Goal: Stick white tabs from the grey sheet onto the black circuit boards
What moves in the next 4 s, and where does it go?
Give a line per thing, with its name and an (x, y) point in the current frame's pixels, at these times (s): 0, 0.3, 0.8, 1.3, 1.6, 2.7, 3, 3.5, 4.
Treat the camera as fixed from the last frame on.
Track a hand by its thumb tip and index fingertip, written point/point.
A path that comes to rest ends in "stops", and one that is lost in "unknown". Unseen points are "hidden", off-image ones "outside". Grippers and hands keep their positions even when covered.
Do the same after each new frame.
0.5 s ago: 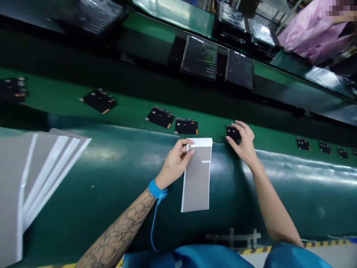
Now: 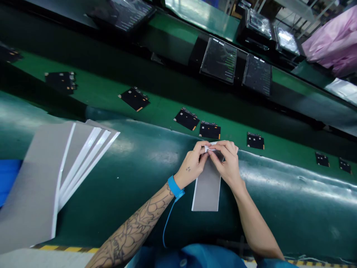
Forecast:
grey tab sheet with white backing: (208, 179) (206, 179) (204, 179) (202, 178) (201, 178) (198, 176) stops
right hand: (210, 152)/(209, 149) (209, 152)/(207, 152) (230, 129)/(229, 131) (226, 131)/(227, 131) (232, 139)/(230, 137) (216, 155)/(215, 150) (217, 155)/(215, 151) (217, 156)/(216, 153) (246, 137)/(244, 139)

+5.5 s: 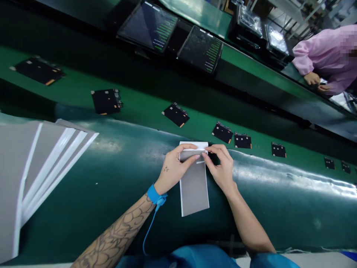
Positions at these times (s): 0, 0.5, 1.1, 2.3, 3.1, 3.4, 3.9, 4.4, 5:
grey tab sheet with white backing: (194, 179) (194, 179) (193, 179) (193, 180) (227, 177) (228, 177) (227, 179) stops
left hand: (198, 154)/(196, 150) (197, 154)/(197, 150) (196, 155)/(196, 150) (197, 155)/(192, 149) (231, 154)/(231, 149) (232, 155)/(232, 151) (231, 156)/(229, 150) stops
right hand: (205, 154)/(204, 151) (206, 154)/(206, 153) (207, 155)/(204, 154) (246, 136)/(245, 138) (239, 155)/(238, 152) (238, 156)/(236, 154) (249, 154)/(247, 154) (276, 139)/(272, 140) (260, 141)/(258, 143)

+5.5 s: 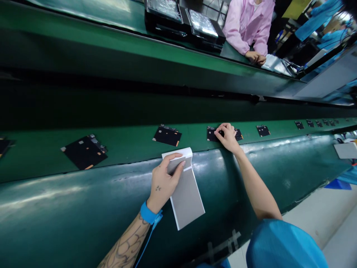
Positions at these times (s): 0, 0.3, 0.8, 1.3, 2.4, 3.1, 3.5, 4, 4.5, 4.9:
grey tab sheet with white backing: (185, 189) (181, 191) (166, 195) (167, 194) (168, 194) (167, 195) (167, 195) (164, 198) (134, 206) (138, 201)
left hand: (182, 162)/(180, 157) (178, 164)/(175, 159) (165, 165)/(165, 159) (164, 165)/(165, 159) (165, 165)/(166, 159) (165, 165)/(164, 162) (164, 165)/(163, 163) (158, 169)/(156, 166) (133, 172)/(129, 167) (131, 170)/(123, 166)
right hand: (215, 132)/(217, 133) (231, 124)/(232, 124) (170, 162)/(167, 160) (188, 140)/(188, 141) (181, 150)/(181, 148) (169, 163)/(168, 162) (205, 126)/(206, 128) (214, 124)/(217, 124) (130, 171)/(128, 170) (151, 153)/(154, 153)

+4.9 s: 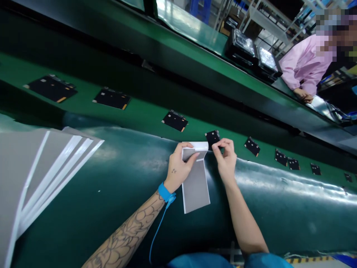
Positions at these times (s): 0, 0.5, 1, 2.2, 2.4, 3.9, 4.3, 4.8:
black circuit board: (213, 138) (216, 137) (239, 142) stops
right hand: (215, 147)/(214, 147) (213, 144)/(216, 131) (223, 136)/(223, 137) (203, 154)/(200, 153) (203, 154)/(200, 154) (199, 149)/(197, 146) (195, 150)/(194, 148) (222, 133)/(221, 135)

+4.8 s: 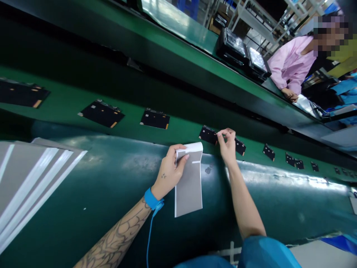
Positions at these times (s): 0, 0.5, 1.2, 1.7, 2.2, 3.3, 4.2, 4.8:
grey tab sheet with white backing: (189, 180) (188, 181) (187, 182) (188, 181) (188, 182) (186, 182) (182, 183) (179, 182)
left hand: (186, 156)/(184, 150) (186, 156)/(184, 150) (186, 156)/(186, 149) (186, 156)/(185, 150) (186, 156)/(184, 150) (183, 156)/(184, 146) (180, 156)/(185, 147) (179, 155)/(184, 147)
right hand: (217, 136)/(215, 137) (219, 135)/(220, 136) (188, 154)/(186, 152) (211, 141)/(209, 141) (225, 137)/(224, 138) (184, 155)/(183, 152) (183, 154)/(181, 152) (184, 154)/(183, 150)

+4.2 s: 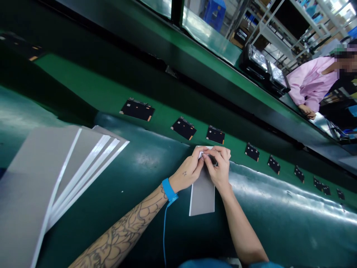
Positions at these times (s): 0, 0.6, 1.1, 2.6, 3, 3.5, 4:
right hand: (206, 155)/(203, 154) (206, 155)/(205, 152) (205, 155)/(203, 154) (243, 138)/(241, 139) (240, 139)/(238, 141) (239, 144)/(238, 142) (205, 157)/(203, 155)

